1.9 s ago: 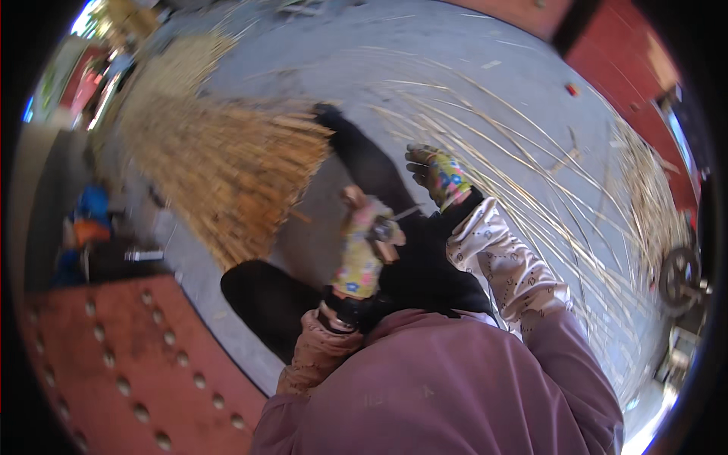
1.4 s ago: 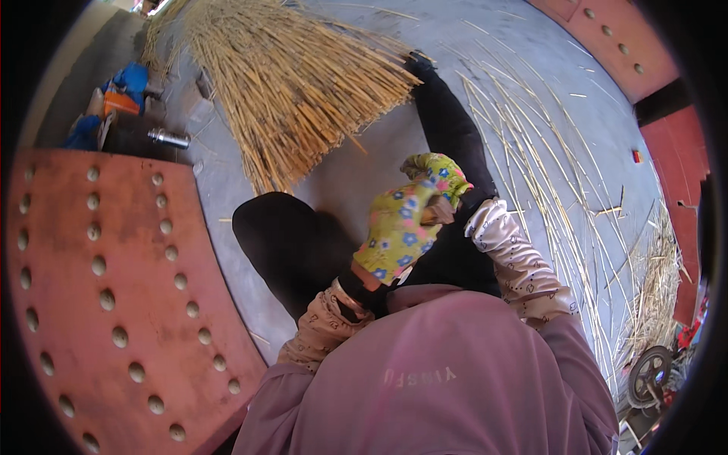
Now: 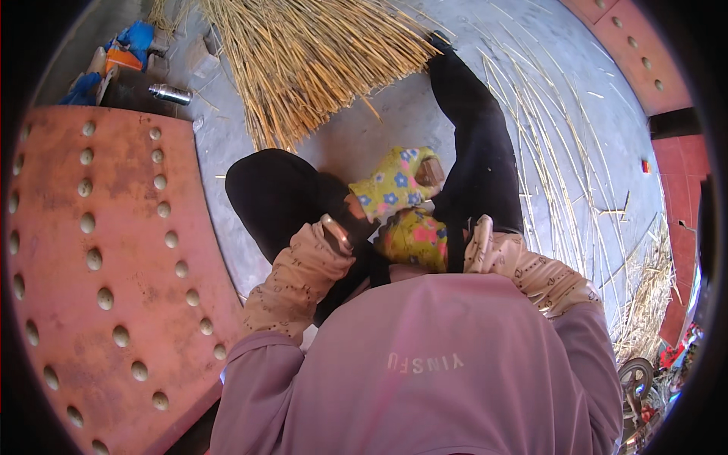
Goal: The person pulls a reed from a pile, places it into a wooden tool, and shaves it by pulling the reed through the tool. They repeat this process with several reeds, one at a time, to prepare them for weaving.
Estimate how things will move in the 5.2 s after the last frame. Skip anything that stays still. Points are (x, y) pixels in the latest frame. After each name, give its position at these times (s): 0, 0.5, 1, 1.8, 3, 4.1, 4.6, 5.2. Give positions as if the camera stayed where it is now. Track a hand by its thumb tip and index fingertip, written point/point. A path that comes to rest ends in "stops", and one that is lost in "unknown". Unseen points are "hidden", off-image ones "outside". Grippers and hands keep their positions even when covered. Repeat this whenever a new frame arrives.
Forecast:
wooden reed-shaving tool: (429, 173) (420, 161) (450, 197) (458, 203) (435, 191) (431, 186) (375, 139) (386, 133)
left hand: (437, 191)/(433, 175) (442, 182)/(435, 167) (455, 219)/(452, 198) (452, 229)/(466, 210) (438, 214)/(436, 207) (443, 215)/(437, 202) (368, 108)/(377, 108) (379, 114)/(376, 115)
right hand: (373, 261)/(346, 248) (390, 240)/(369, 216) (389, 266)/(384, 290) (381, 296)/(354, 273) (422, 110)/(417, 105) (412, 175)/(406, 165) (431, 98)/(425, 98) (428, 144)/(422, 146)

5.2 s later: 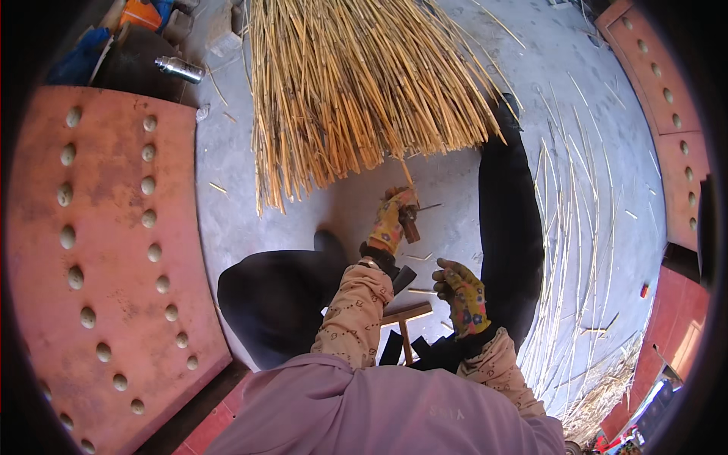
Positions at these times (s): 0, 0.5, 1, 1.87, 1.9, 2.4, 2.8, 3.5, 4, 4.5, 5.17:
wooden reed-shaving tool: (408, 222) (402, 210) (408, 356) (376, 372) (376, 371) (375, 377) (371, 385) (411, 331) (497, 322) (508, 317) (516, 283)
long dry reed: (406, 172) (401, 172) (413, 264) (367, 269) (365, 269) (380, 277) (394, 277) (410, 268) (490, 261) (512, 263) (499, 225)
left hand: (408, 197)/(404, 193) (395, 177)/(409, 175) (421, 338)/(436, 333) (362, 338)/(391, 348) (360, 336)/(389, 346) (381, 341)/(384, 354) (365, 345)/(382, 365) (404, 284)/(418, 298) (493, 285)/(504, 299) (507, 280)/(513, 292) (509, 254)/(519, 258)
right hand: (450, 271)/(442, 264) (458, 267)/(450, 259) (438, 251)/(422, 248) (382, 278)/(375, 268) (381, 280)/(374, 270) (396, 241)/(380, 230) (406, 209)/(389, 206) (487, 266)/(475, 259) (504, 341)/(488, 347) (504, 346)/(496, 346) (522, 377)/(546, 367)

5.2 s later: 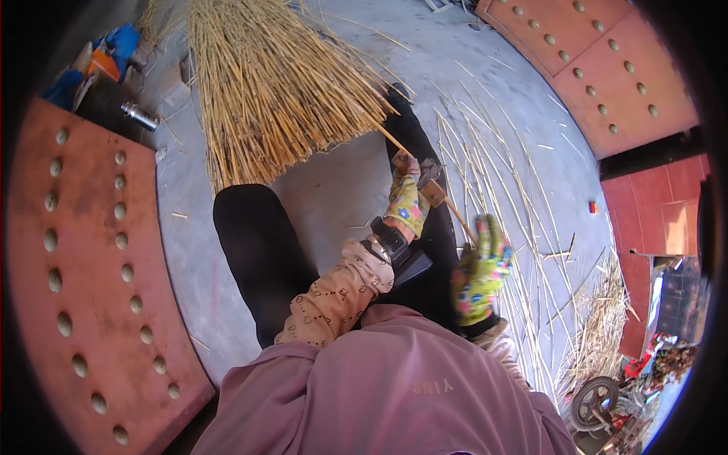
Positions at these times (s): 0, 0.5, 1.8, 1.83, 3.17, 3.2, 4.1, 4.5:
wooden reed-shaving tool: (430, 184) (413, 169) (370, 151) (369, 151) (426, 173) (432, 182) (295, 167) (298, 178)
long dry reed: (394, 141) (387, 134) (398, 173) (397, 174) (454, 226) (455, 232) hidden hidden
left hand: (411, 161)/(423, 166) (392, 146)/(395, 146) (357, 137)/(356, 143) (361, 139)/(359, 145) (417, 154)/(419, 159) (421, 157)/(429, 166) (265, 148)/(279, 150) (270, 157)/(293, 160)
right hand: (472, 248)/(482, 218) (492, 272)/(489, 268) (479, 273)/(478, 270) (483, 278)/(482, 276) (472, 287)/(470, 286) (472, 284)/(469, 282) (395, 116)/(385, 115) (312, 144)/(310, 146)

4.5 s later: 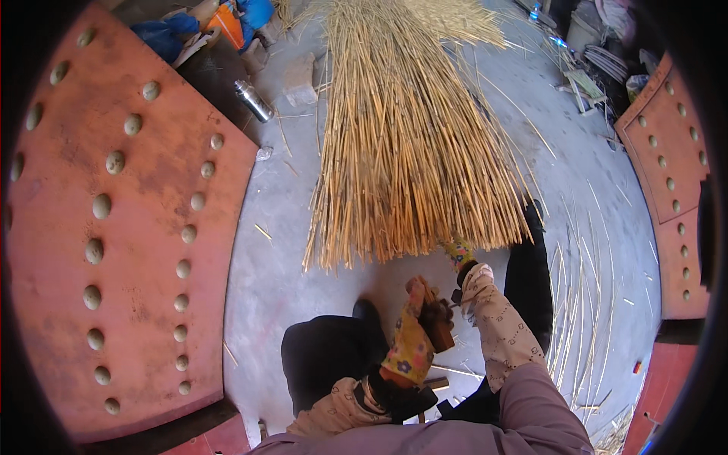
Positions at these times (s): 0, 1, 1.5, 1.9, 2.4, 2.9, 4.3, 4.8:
wooden reed-shaving tool: (437, 324) (495, 326) (556, 420) (498, 389) (353, 348) (434, 403) (428, 439) (429, 443)
long dry reed: hidden (513, 353) (604, 224) (507, 245) (410, 366) (519, 315) (529, 335) (543, 328)
left hand: (417, 284)/(437, 296) (505, 295)/(505, 303) (594, 399)/(596, 386) (534, 362)/(536, 339) (360, 325)/(359, 263) (449, 381)/(465, 372) (445, 411)/(450, 418) (454, 413)/(455, 423)
right hand: (438, 236)/(433, 234) (523, 450)/(525, 447) (505, 451)/(505, 449) (491, 408)/(488, 389) (482, 407)/(487, 385) (495, 388)/(490, 362) (545, 290)/(532, 285) (541, 307)/(533, 301)

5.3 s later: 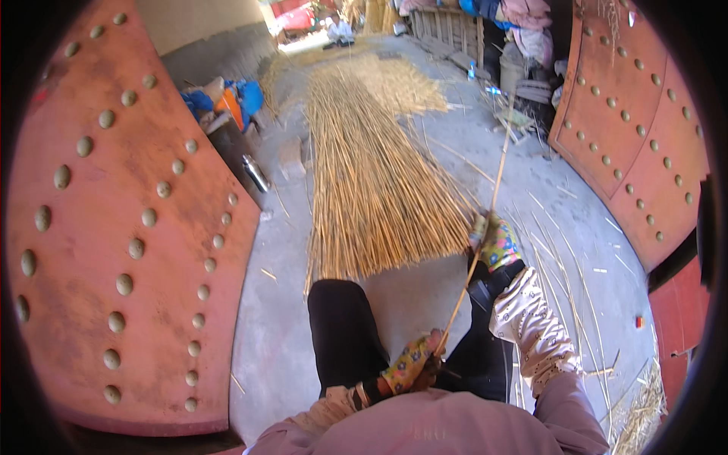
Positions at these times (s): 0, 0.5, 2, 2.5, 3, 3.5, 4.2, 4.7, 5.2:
wooden reed-shaving tool: (428, 371) (432, 374) (499, 285) (447, 255) (473, 267) (398, 225) (444, 241) (487, 292) (486, 297)
long dry reed: (491, 214) (502, 215) (476, 226) (465, 289) (481, 292) (367, 194) (407, 199) (467, 260) (467, 253)
left hand: (434, 336)/(435, 351) (429, 350)/(436, 356) (489, 256)/(490, 257) (436, 232)/(449, 241) (448, 242)/(462, 248) (390, 225)/(405, 227) (440, 221)/(438, 222) (473, 267)/(477, 271) (476, 269)/(478, 273)
right hand: (486, 213)/(475, 214) (501, 217)/(496, 220) (521, 347)/(517, 350) (487, 315)/(483, 322) (491, 317)/(484, 323) (499, 364)/(497, 369) (518, 348)/(518, 349) (511, 331)/(509, 334) (505, 337)/(501, 336)

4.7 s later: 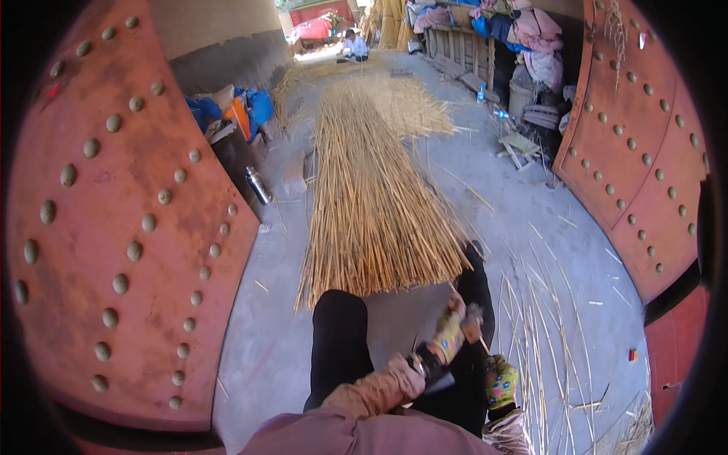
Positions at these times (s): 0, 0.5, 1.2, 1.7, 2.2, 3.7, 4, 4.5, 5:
wooden reed-shaving tool: (471, 324) (466, 330) (341, 233) (420, 385) (408, 364) hidden hidden (405, 392) (405, 392)
long dry reed: (454, 290) (454, 283) (514, 368) hidden hidden hidden hidden hidden hidden
left hand: (459, 298)/(463, 302) (461, 300)/(463, 304) (330, 214)/(343, 222) (441, 362)/(444, 365) (430, 347)/(429, 342) (458, 337)/(462, 337) (462, 386)/(468, 380) (411, 281)/(414, 279) (379, 300)/(387, 294)
right hand: (493, 364)/(491, 367) (486, 370)/(483, 368) (524, 412)/(525, 407) (495, 305)/(483, 302) (474, 325)/(459, 319) (385, 411)/(383, 400) (410, 374)/(409, 371) (463, 238)/(455, 241) (414, 408)/(415, 408)

